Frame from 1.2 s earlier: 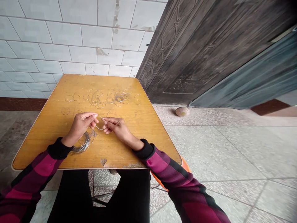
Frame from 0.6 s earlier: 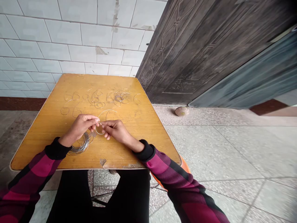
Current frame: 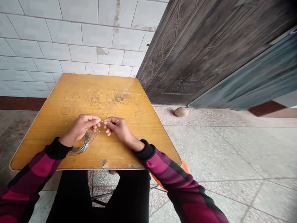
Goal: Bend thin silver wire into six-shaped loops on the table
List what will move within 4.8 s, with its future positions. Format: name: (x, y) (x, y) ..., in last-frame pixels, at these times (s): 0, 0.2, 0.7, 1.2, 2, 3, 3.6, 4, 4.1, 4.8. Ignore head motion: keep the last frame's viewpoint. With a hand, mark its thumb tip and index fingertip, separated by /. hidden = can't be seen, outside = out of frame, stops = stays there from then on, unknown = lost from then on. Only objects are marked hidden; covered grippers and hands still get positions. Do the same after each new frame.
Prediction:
thin silver wire piece: (101, 123) (100, 122) (98, 121) (100, 124) (106, 126) (92, 114) (98, 110) (101, 110) (101, 110) (101, 119)
left hand: (101, 121)/(100, 124) (99, 119)/(99, 121) (97, 117)/(99, 120) (100, 123)/(97, 129) (105, 132)/(101, 139) (97, 117)/(96, 121) (99, 119)/(99, 122) (100, 120)/(99, 121) (100, 119)/(100, 121) (97, 121)/(99, 126)
right hand: (103, 122)/(104, 125) (104, 123)/(103, 122) (104, 122)/(104, 122) (102, 123)/(102, 123) (110, 113)/(110, 113) (104, 122)/(106, 121) (105, 120)/(106, 120) (107, 120)/(107, 119) (107, 120)/(107, 120) (105, 123)/(105, 124)

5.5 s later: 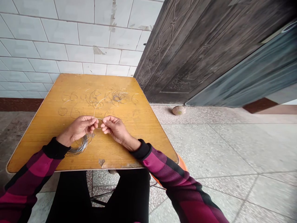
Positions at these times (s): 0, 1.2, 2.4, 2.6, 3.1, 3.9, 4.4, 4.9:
thin silver wire piece: (97, 115) (122, 118) (116, 118) stops
thin silver wire piece: hidden hidden (87, 128) (90, 125) (94, 115) (88, 111) (85, 116) (91, 124)
left hand: (97, 120)/(96, 125) (96, 119)/(96, 118) (79, 128)/(82, 128) (80, 122)/(84, 123) (87, 120)/(89, 121) (73, 111)/(73, 108) (86, 118)/(85, 119) (82, 115)/(82, 117)
right hand: (103, 121)/(103, 122) (126, 121)/(127, 122) (92, 134)/(91, 136) (97, 130)/(95, 132) (100, 120)/(102, 121) (106, 114)/(106, 112) (96, 125)/(94, 121) (100, 121)/(97, 123)

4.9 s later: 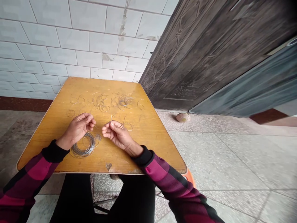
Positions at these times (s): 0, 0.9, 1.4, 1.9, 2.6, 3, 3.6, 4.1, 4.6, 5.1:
thin silver wire piece: (100, 127) (101, 126) (101, 126) (100, 127) (105, 134) (105, 130) (108, 127) (105, 116) (99, 122) (99, 122)
left hand: (93, 118)/(92, 119) (98, 125)/(98, 128) (97, 124)/(99, 126) (98, 126)/(98, 132) (102, 133)/(100, 139) (103, 136)/(101, 142) (104, 137)/(101, 143) (102, 130)/(100, 136) (96, 121)/(96, 124) (96, 121)/(96, 123)
right hand: (110, 124)/(107, 127) (104, 127)/(104, 130) (104, 127)/(105, 129) (104, 127)/(103, 127) (101, 129)/(102, 129) (107, 120)/(107, 120) (114, 115)/(115, 115) (126, 104)/(126, 106) (105, 126)/(104, 125) (104, 128)/(101, 121)

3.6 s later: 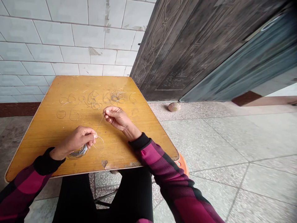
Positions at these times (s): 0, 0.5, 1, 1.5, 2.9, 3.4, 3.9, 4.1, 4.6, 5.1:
thin silver wire piece: (100, 125) (96, 115) (89, 121) (89, 121) (93, 118) stops
left hand: (97, 136)/(94, 142) (93, 129)/(92, 135) (87, 120)/(87, 123) (87, 120)/(87, 123) (92, 126)/(92, 129) (89, 125)/(90, 127) (90, 125)/(91, 127) (89, 123)/(90, 125) (91, 123)/(91, 124) (90, 122)/(91, 123)
right hand: (104, 112)/(106, 112) (116, 100)/(117, 102) (96, 124)/(96, 124) (95, 126)/(92, 120) (98, 125)/(91, 126) (95, 123)/(94, 124) (95, 121)/(96, 123) stops

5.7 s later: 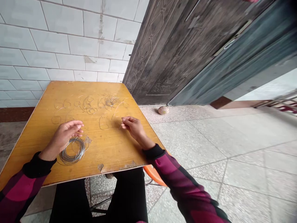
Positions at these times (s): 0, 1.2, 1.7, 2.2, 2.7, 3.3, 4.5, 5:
thin silver wire piece: (116, 115) (124, 121) stops
thin silver wire piece: hidden hidden hidden (73, 149) (74, 144) (78, 134) (78, 118) (88, 127)
left hand: (82, 126)/(82, 124) (67, 139)/(69, 140) (69, 139)/(71, 140) (67, 150)/(68, 148) (67, 146)/(68, 148) (72, 135)/(72, 135) (78, 125)/(81, 125) (84, 132)/(87, 134)
right hand: (121, 119)/(122, 120) (78, 163)/(73, 159) (77, 158)/(79, 160) (79, 151)/(79, 151) (83, 145)/(81, 146) (84, 137)/(86, 136) (86, 132)/(86, 134) (86, 131)/(84, 131)

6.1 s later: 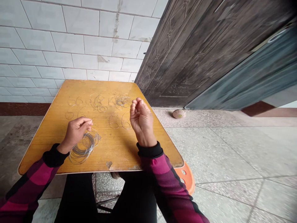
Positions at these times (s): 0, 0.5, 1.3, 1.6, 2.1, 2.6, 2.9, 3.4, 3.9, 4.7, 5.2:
thin silver wire piece: (97, 124) (93, 121) (91, 116) (94, 117) (94, 116) (94, 119) (94, 119) (93, 119) (95, 122) (89, 114) (88, 116)
left hand: (91, 122)/(92, 124) (94, 123)/(93, 125) (91, 121)/(91, 122) (92, 121)/(93, 123) (93, 123)/(94, 127) (94, 127)/(95, 130) (95, 127)/(95, 130) (93, 123)/(93, 124) (95, 126)/(94, 125) (93, 122)/(93, 120) (91, 120)/(91, 120)
right hand: (138, 101)/(134, 100) (99, 127)/(97, 123) (102, 120)/(99, 118) (100, 121)/(97, 116) (100, 124)/(95, 123) (101, 126)/(95, 123) (99, 124)/(95, 124) (100, 122)/(97, 121) stops

